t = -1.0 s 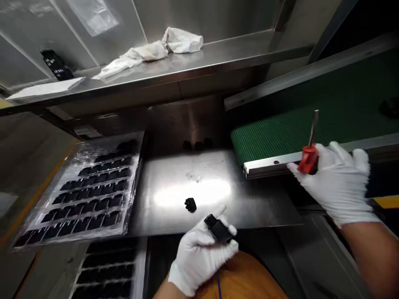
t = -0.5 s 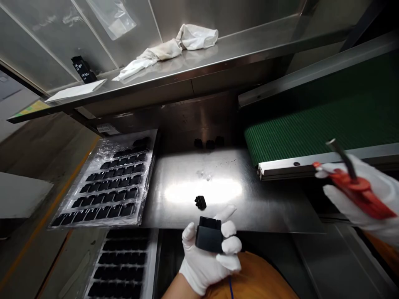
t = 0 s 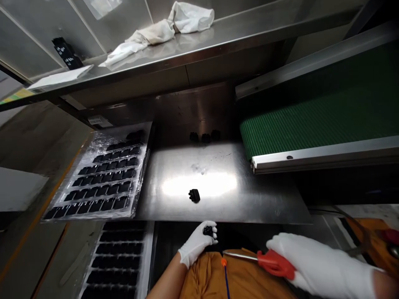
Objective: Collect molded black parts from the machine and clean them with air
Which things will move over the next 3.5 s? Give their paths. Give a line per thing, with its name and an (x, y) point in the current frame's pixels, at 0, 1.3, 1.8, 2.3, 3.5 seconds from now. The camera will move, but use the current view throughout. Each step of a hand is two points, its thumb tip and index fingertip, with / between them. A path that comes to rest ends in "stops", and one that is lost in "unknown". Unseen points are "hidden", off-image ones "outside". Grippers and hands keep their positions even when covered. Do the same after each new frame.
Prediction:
red air blow gun: hidden (259, 260) (251, 253) (254, 250) (258, 248)
black molded part: (209, 232) (217, 246) (217, 242) (217, 239) (221, 238)
left hand: (214, 244)/(216, 226) (217, 235)/(215, 232) (214, 229)/(214, 228) (211, 226)/(215, 227) (227, 245)/(222, 234)

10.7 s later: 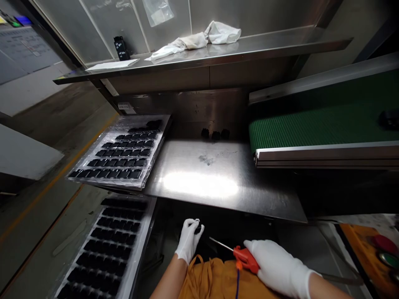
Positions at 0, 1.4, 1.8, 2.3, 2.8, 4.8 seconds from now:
red air blow gun: (246, 259) (254, 269) (247, 261) (249, 253) (249, 253) hidden
black molded part: (198, 228) (206, 251) (206, 237) (204, 235) (201, 231) (217, 237)
left hand: (199, 221)/(194, 224) (208, 263)/(206, 245) (212, 252)/(208, 223) (210, 244)/(209, 220) (204, 223)/(201, 217) (213, 219)/(220, 222)
right hand: (256, 263)/(252, 261) (272, 282)/(265, 277) (265, 269)/(258, 266) (266, 262)/(259, 259) (266, 262)/(260, 261) unknown

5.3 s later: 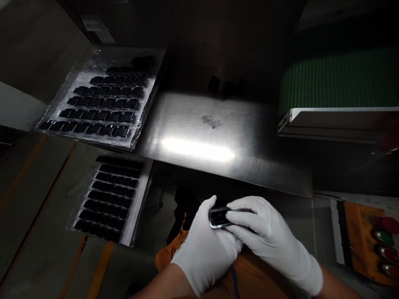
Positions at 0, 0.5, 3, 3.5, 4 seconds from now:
left hand: (220, 196)/(226, 205) (223, 197)/(234, 211) unknown
right hand: (230, 220)/(226, 217) (234, 228)/(231, 222) unknown

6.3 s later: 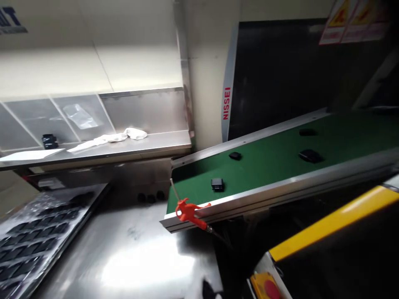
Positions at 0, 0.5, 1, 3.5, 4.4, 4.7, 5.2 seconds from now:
black molded part: (218, 184) (218, 184) (218, 184) hidden outside outside outside

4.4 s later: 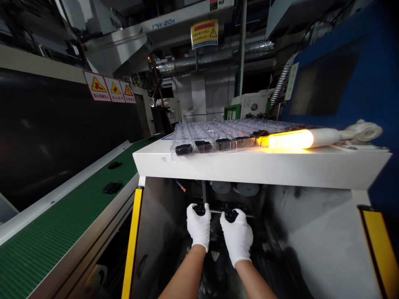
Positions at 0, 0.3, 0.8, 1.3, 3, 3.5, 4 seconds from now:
black molded part: (231, 215) (232, 215) (232, 214) (233, 216) (235, 217) (228, 234) hidden
left hand: (205, 205)/(196, 205) (204, 204)/(201, 208) (204, 206)/(201, 209) (203, 206)/(202, 209) (210, 211)/(203, 210) (144, 290)/(156, 294) unknown
right hand: (225, 213)/(232, 212) (224, 211)/(234, 212) (225, 211)/(232, 213) (225, 211)/(232, 213) (226, 215)/(236, 214) outside outside

